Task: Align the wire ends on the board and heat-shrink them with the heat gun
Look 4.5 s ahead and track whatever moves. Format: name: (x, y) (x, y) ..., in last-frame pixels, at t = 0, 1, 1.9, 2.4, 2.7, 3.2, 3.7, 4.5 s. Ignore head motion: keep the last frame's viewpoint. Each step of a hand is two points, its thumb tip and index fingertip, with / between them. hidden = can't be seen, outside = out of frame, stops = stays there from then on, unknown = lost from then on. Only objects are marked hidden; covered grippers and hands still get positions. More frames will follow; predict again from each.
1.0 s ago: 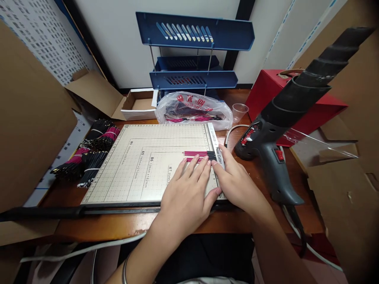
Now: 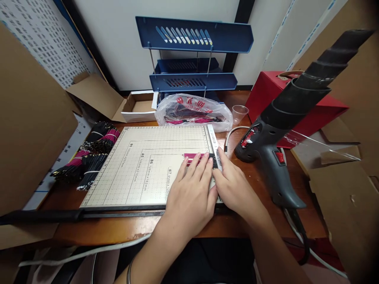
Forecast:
left hand: (216, 184)/(211, 160) (215, 176)/(211, 158) (220, 179)/(214, 157) (217, 174)/(209, 153) (218, 175)/(212, 153) (220, 182)/(213, 159) (217, 189)/(216, 167) (218, 189)/(216, 166)
right hand: (215, 166)/(217, 147) (215, 164)/(217, 147) (172, 270)/(150, 257) (219, 160)/(219, 146) (220, 158)/(216, 147) (219, 157)/(212, 148) (219, 156)/(212, 145) (219, 157)/(214, 146)

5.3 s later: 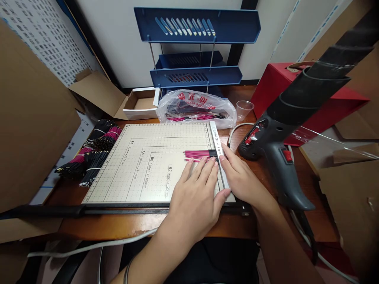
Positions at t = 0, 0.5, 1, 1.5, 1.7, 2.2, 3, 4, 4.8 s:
left hand: (230, 189)/(220, 165) (225, 187)/(216, 161) (211, 171)/(212, 166) (206, 159)/(208, 164) (205, 160)/(209, 162) (221, 168)/(218, 155) (219, 174)/(209, 149) (209, 161)/(209, 162) (214, 162)/(212, 167)

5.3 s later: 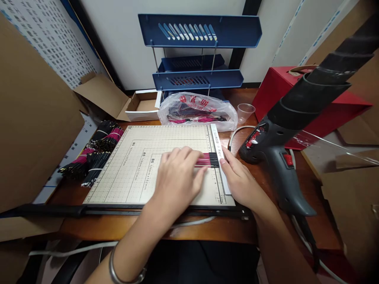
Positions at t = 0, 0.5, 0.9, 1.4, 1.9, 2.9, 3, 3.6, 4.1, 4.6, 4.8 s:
bunch of short pink wires with black sleeves: (204, 159) (198, 159) stops
left hand: (203, 167)/(202, 160) (181, 176)/(177, 154) (182, 172)/(183, 153) (191, 170)/(190, 153) (195, 172)/(186, 153) (197, 179)/(187, 157) (196, 178)/(186, 157) (195, 175)/(184, 152) (194, 178)/(190, 159) (197, 181)/(195, 162) (198, 184)/(196, 165)
right hand: (222, 158)/(217, 145) (186, 175)/(194, 151) (186, 177)/(197, 152) (189, 177)/(197, 153) (192, 176)/(198, 153) (192, 177)/(199, 154) (193, 177)/(199, 153) (191, 176)/(198, 154) (191, 177)/(198, 153) stops

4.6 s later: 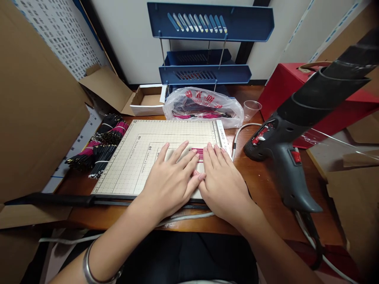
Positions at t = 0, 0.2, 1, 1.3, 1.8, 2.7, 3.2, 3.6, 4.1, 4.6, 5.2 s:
bunch of short pink wires with black sleeves: (203, 155) (203, 155) (202, 155) (202, 155) (202, 155) (208, 155) stops
left hand: (204, 175)/(201, 157) (205, 177)/(201, 160) (203, 172)/(203, 153) (193, 164)/(201, 142) (201, 168)/(203, 152) (211, 172)/(204, 150) (217, 178)/(204, 150) (219, 181)/(205, 151) (223, 184)/(206, 150) (224, 185)/(206, 150) (225, 187)/(208, 149)
right hand: (200, 173)/(202, 150) (199, 173)/(202, 150) (199, 172)/(202, 149) (198, 171)/(204, 149) (199, 171)/(202, 149) (211, 172)/(209, 143) (225, 165)/(224, 134) (224, 162)/(224, 135) (223, 155)/(224, 139) (252, 139)/(248, 131) (270, 166)/(288, 150)

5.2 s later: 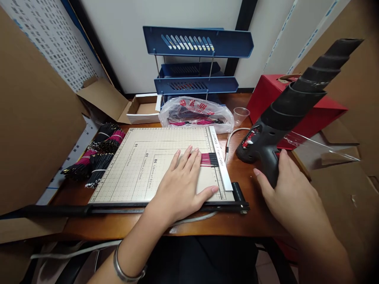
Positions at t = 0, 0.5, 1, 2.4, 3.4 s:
black heat gun: (277, 123) (281, 123) (272, 126) (335, 91) hidden
left hand: (219, 189)/(202, 154) (198, 172)/(189, 147) (193, 169)/(184, 145) (188, 157)/(183, 170) (186, 158)/(170, 176)
right hand: (259, 167)/(273, 152) (318, 132)/(268, 131) (295, 116)/(254, 114) (276, 112)/(271, 118) unknown

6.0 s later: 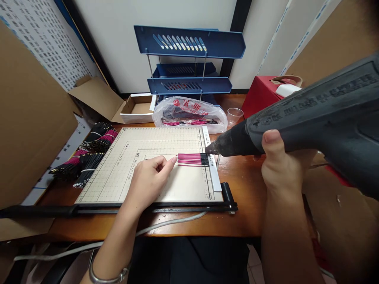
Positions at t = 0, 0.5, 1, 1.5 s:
bunch of short pink wires with black sleeves: (192, 159) (192, 159) (196, 159) (179, 157)
black heat gun: (320, 114) (312, 89) (309, 92) (307, 91)
left hand: (176, 158)/(162, 177) (175, 159)/(161, 177) (207, 175)/(197, 152) (180, 165)/(174, 142)
right hand: (259, 132)/(260, 122) (255, 108)/(263, 96) (256, 113)/(261, 104) (252, 118)/(251, 108)

